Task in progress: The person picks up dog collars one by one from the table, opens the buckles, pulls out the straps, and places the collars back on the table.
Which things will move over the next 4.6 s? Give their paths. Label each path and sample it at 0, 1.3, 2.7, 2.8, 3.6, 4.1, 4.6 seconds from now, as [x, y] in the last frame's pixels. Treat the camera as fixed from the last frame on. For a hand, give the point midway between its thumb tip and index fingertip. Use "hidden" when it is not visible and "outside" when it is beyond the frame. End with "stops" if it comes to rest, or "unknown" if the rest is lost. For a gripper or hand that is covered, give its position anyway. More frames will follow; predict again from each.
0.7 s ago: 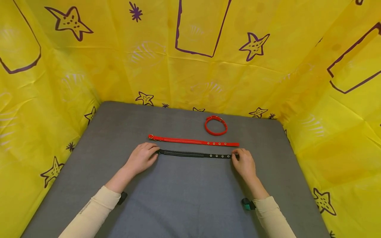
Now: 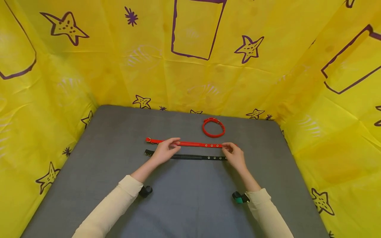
red dog collar: [213, 136] [213, 136] [209, 134] [209, 134] [200, 145] [195, 153] [191, 160]
left hand: [178, 144] [200, 130] [197, 128] [196, 128] [189, 138] [185, 150] [182, 159]
right hand: [221, 147] [223, 133] [217, 131] [216, 131] [204, 141] [198, 151] [196, 159]

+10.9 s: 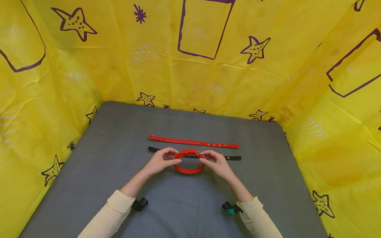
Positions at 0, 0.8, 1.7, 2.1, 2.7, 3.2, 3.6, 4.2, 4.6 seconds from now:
left hand: [177, 158] [178, 160] [180, 164] [183, 164] [186, 165] stops
right hand: [198, 159] [197, 160] [195, 163] [194, 164] [192, 165] [189, 167] stops

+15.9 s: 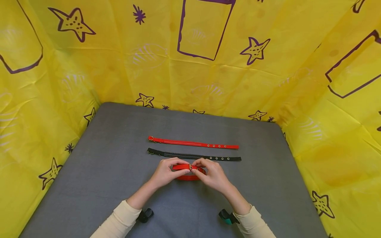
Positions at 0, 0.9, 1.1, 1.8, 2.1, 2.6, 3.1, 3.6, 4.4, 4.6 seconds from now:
right hand: [189, 171] [190, 171] [191, 171] [188, 171] [189, 171] [191, 170] [189, 170] [190, 169] [195, 169] [197, 168]

